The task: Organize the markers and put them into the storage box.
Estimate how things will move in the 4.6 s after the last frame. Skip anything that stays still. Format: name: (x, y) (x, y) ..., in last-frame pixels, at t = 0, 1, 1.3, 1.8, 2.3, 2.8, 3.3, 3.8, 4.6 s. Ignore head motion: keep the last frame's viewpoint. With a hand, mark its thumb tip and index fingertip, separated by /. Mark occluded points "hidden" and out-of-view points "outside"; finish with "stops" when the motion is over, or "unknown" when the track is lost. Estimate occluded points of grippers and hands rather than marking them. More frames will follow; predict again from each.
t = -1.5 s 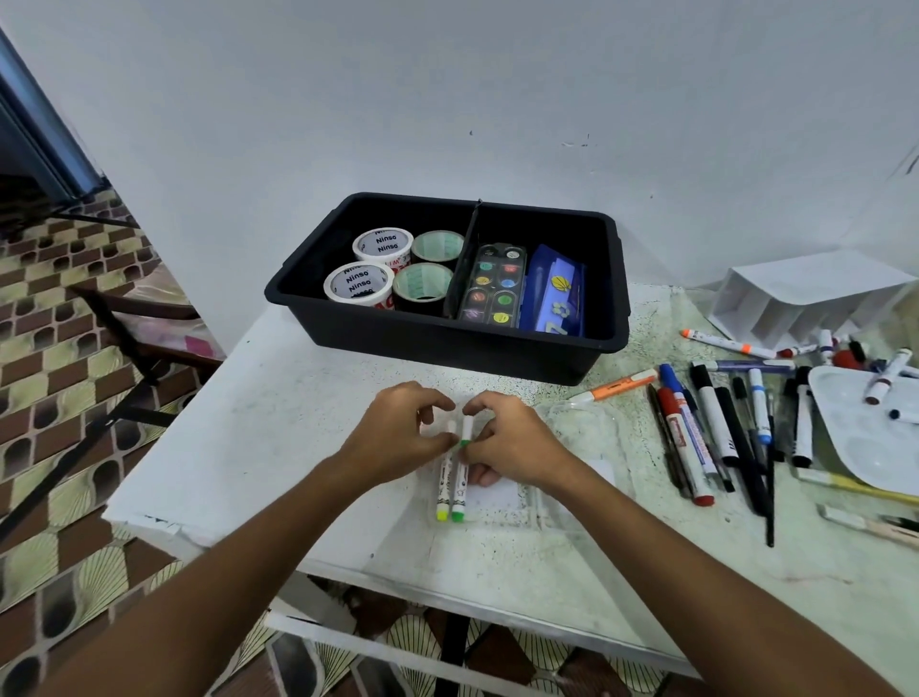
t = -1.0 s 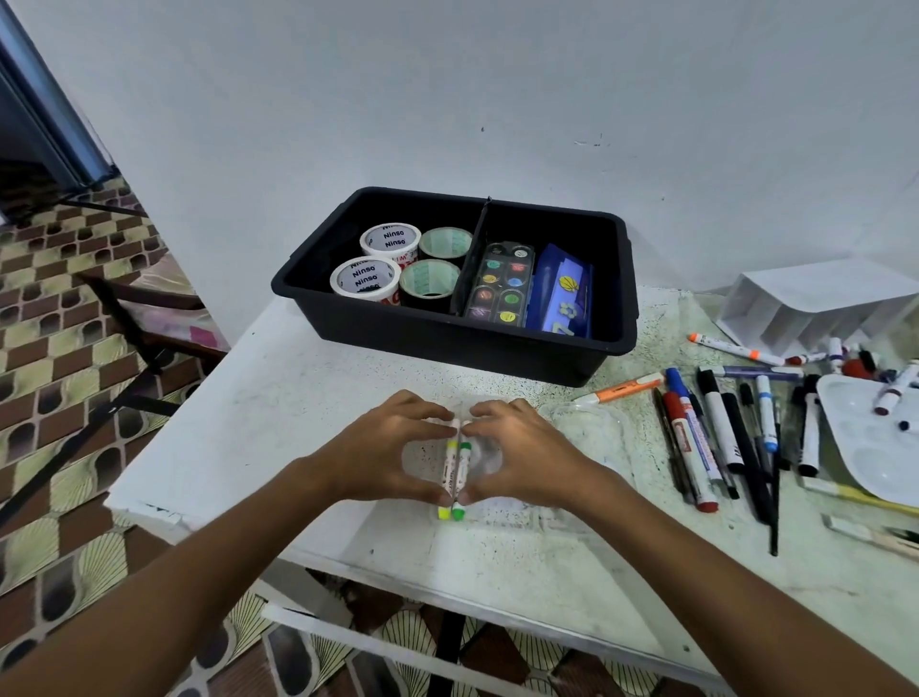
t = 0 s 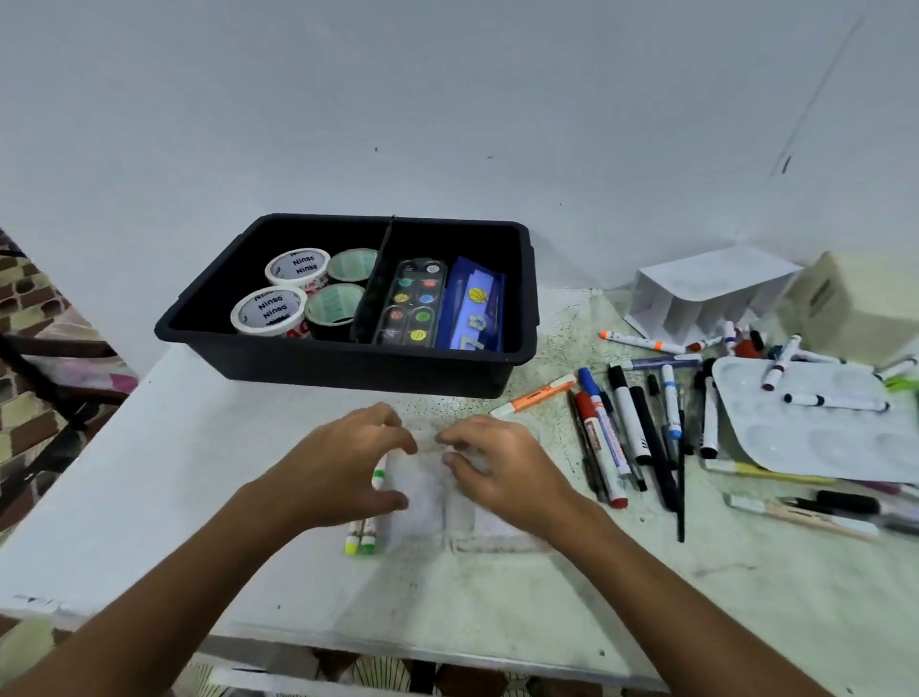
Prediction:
white marker with orange band: (640, 342) (640, 342) (661, 347) (650, 355) (633, 360) (499, 435) (379, 479) (393, 501) (391, 509)
white marker with brown band: (781, 362) (781, 362) (781, 362) (773, 380) (749, 325) (550, 386) (407, 475) (409, 502) (402, 511)
left hand: (417, 498)/(426, 443) (637, 397)/(621, 391) (666, 349)/(669, 332) (649, 346)/(662, 338) (654, 332)/(687, 306) (509, 416)/(517, 376) (381, 460)/(382, 417) (402, 479)/(398, 429) (396, 512)/(396, 453)
right hand: (446, 454)/(434, 437) (722, 368)/(702, 350) (796, 360)/(769, 343) (780, 387)/(768, 374) (749, 310)/(742, 273) (551, 357)/(545, 326) (403, 438)/(405, 416) (395, 462)/(399, 430) (386, 531)/(393, 463)

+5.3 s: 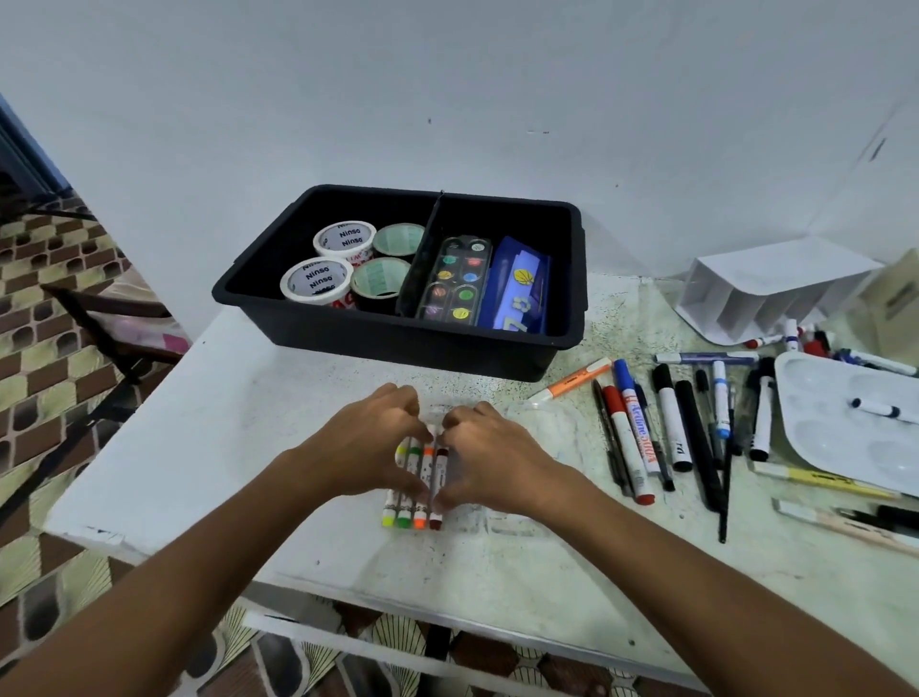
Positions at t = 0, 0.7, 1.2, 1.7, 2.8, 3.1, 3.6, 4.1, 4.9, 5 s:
white marker with light blue band: (721, 400) (721, 400) (721, 400) (716, 406) (536, 422) (444, 457) (455, 482) (454, 490) (453, 490) (452, 471)
white marker with black band: (886, 411) (886, 411) (899, 414) (850, 414) (583, 420) (479, 451) (475, 482) (469, 490) (467, 492) (468, 470)
left hand: (436, 489)/(436, 438) (668, 446)/(662, 430) (739, 396)/(734, 350) (738, 414)/(721, 362) (545, 402)/(539, 368) (453, 423)/(445, 398) (468, 444)/(462, 415) (464, 499)/(462, 434) (472, 505)/(470, 446) (491, 494)/(493, 442)
right hand: (423, 495)/(435, 439) (715, 398)/(700, 378) (903, 418)/(880, 393) (863, 436)/(851, 413) (584, 376)/(585, 361) (480, 403)/(480, 396) (465, 427)/(461, 430) (454, 505)/(458, 444) (463, 499)/(458, 443) (494, 477)/(481, 444)

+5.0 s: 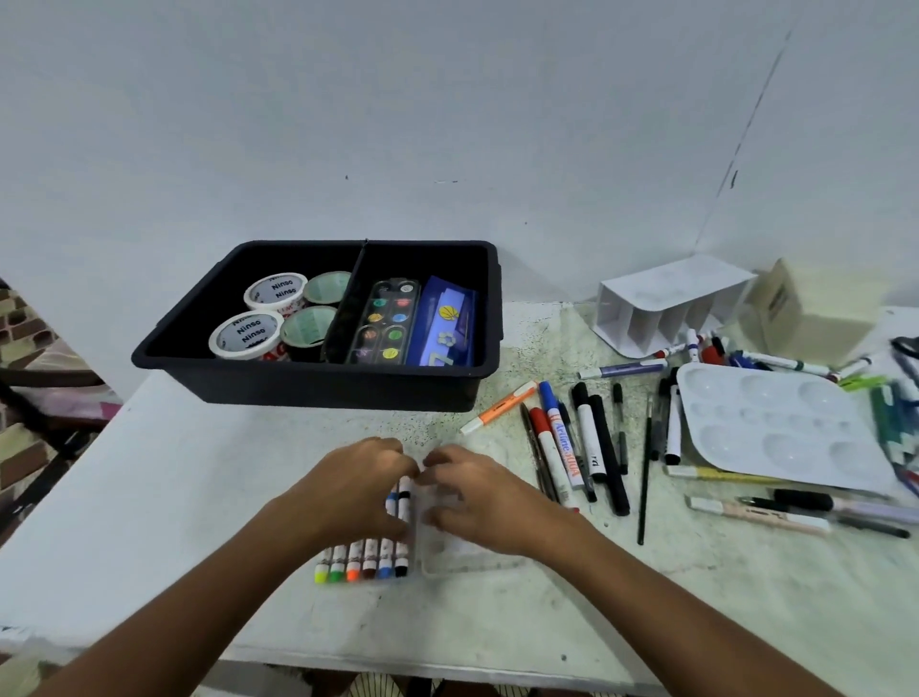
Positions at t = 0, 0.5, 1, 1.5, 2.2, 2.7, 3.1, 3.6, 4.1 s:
white marker with purple band: (692, 345) (692, 345) (692, 345) (692, 345) (692, 345) (692, 345) (692, 345) (692, 345) (698, 374)
white paint palette: (783, 427) (783, 427) (760, 411) (695, 428) (680, 459) (646, 478) (598, 453) (594, 443) (594, 443)
left hand: (424, 528)/(426, 475) (675, 460)/(672, 417) (747, 435)/(728, 397) (704, 423)/(683, 401) (722, 474)/(732, 409) (686, 461)/(631, 401) (671, 451)/(640, 391) (737, 417)/(716, 384) (746, 378)/(723, 374)
right hand: (424, 510)/(412, 479) (741, 414)/(727, 396) (812, 426)/(784, 408) (770, 433)/(734, 424) (791, 428)/(761, 416) (734, 432)/(714, 426) (696, 450)/(681, 454) (754, 419)/(729, 420) (755, 354)/(723, 346)

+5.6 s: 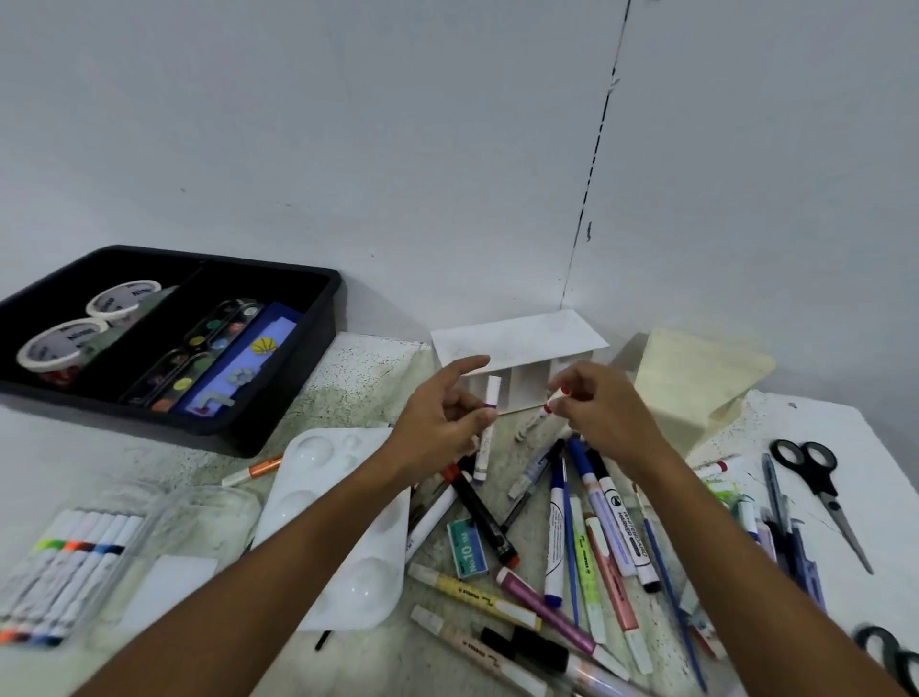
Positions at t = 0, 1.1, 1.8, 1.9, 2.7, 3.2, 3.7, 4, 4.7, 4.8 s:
white marker with purple band: (487, 427) (37, 587) outside outside outside outside stops
white marker with red band: (540, 417) (41, 597) outside outside outside outside stops
white paint palette: (333, 525) (333, 525) (333, 525) (333, 525) (333, 525) (333, 500) (330, 457) (346, 445) (331, 436) (331, 436)
left hand: (491, 413)/(490, 360) (137, 540)/(157, 491) (96, 618)/(163, 524) (85, 625)/(163, 532) (144, 583)/(185, 530) (295, 590)/(376, 500) (332, 515)/(365, 435) (340, 491)/(371, 424) (432, 529)/(461, 471) (463, 532)/(491, 477)
right hand: (551, 401)/(548, 391) (148, 524)/(154, 506) (119, 586)/(160, 523) (95, 618)/(145, 538) (139, 603)/(154, 546) (346, 587)/(365, 545) (439, 536)/(438, 497) (448, 536)/(477, 486) (498, 527)/(489, 495) (525, 528)/(520, 495)

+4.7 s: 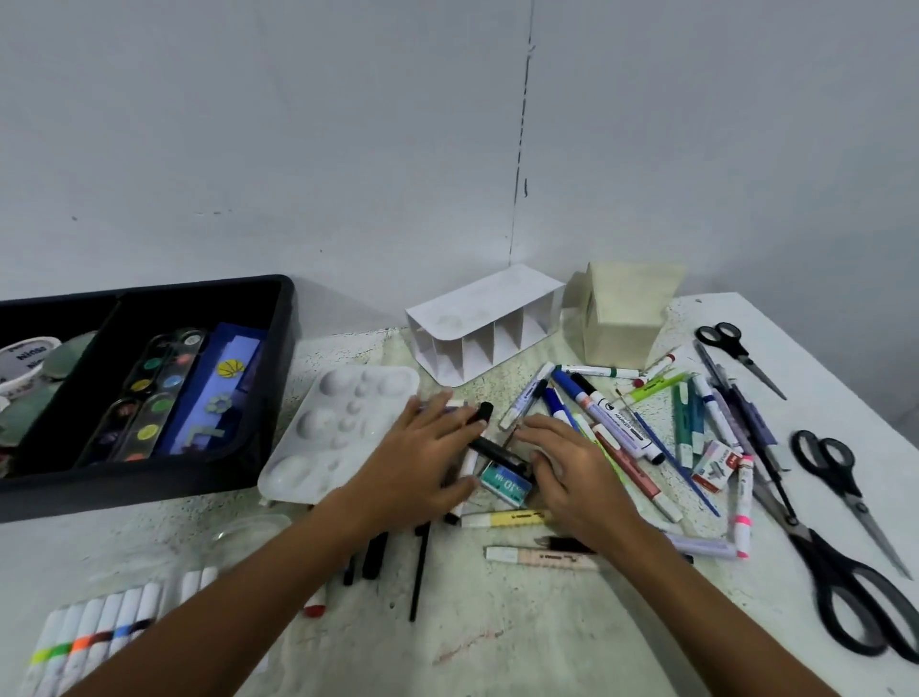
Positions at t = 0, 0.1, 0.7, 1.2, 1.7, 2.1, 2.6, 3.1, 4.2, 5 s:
white marker with dark green band: (602, 371) (602, 371) (602, 371) (602, 371) (602, 371) (614, 371) (615, 366) (582, 383) (210, 597) (219, 635)
white marker with magenta band: (655, 369) (655, 369) (655, 369) (655, 369) (655, 369) (655, 369) (665, 365) (661, 376) (264, 584) (244, 625)
thick lavender marker with blue cap: (597, 412) (597, 412) (581, 405) (582, 416) (593, 439) (577, 427) stops
thick white marker with black cap: (626, 425) (626, 425) (579, 390) (606, 411) (605, 431) stops
left hand: (479, 477)/(482, 423) (506, 470)/(509, 420) (565, 424)/(552, 403) (585, 460)/(550, 421) (600, 412)/(575, 409) (600, 372)/(586, 374) (608, 374)/(614, 345) (584, 387)/(593, 331) (213, 607)/(216, 515) (229, 635)/(228, 544)
right hand: (536, 454)/(515, 433) (556, 448)/(539, 426) (609, 426)/(584, 404) (640, 423)/(620, 407) (633, 408)/(613, 397) (709, 349)/(691, 338) (696, 369)/(699, 357) (671, 345)/(670, 324) (247, 540)/(251, 527) (216, 606)/(220, 558)

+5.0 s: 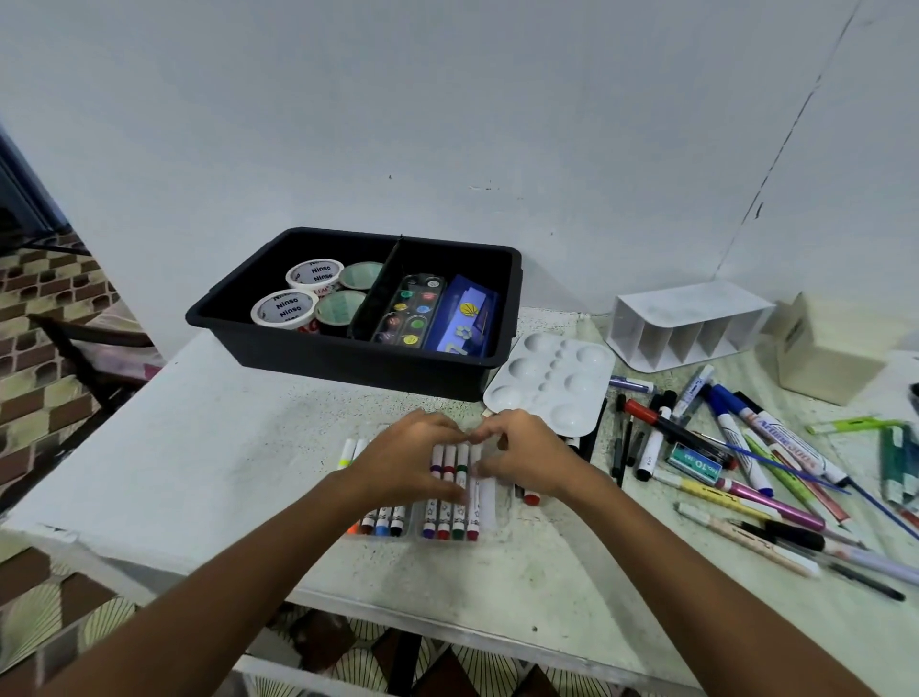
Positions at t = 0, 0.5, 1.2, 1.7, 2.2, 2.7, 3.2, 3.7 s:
left hand: (475, 492)/(470, 432) (472, 505)/(469, 454) (472, 509)/(467, 463) (648, 443)/(644, 421) (911, 506)/(899, 483) outside outside outside
right hand: (468, 468)/(467, 439) (458, 509)/(462, 456) (465, 507)/(464, 456) (695, 445)/(690, 423) outside outside outside outside

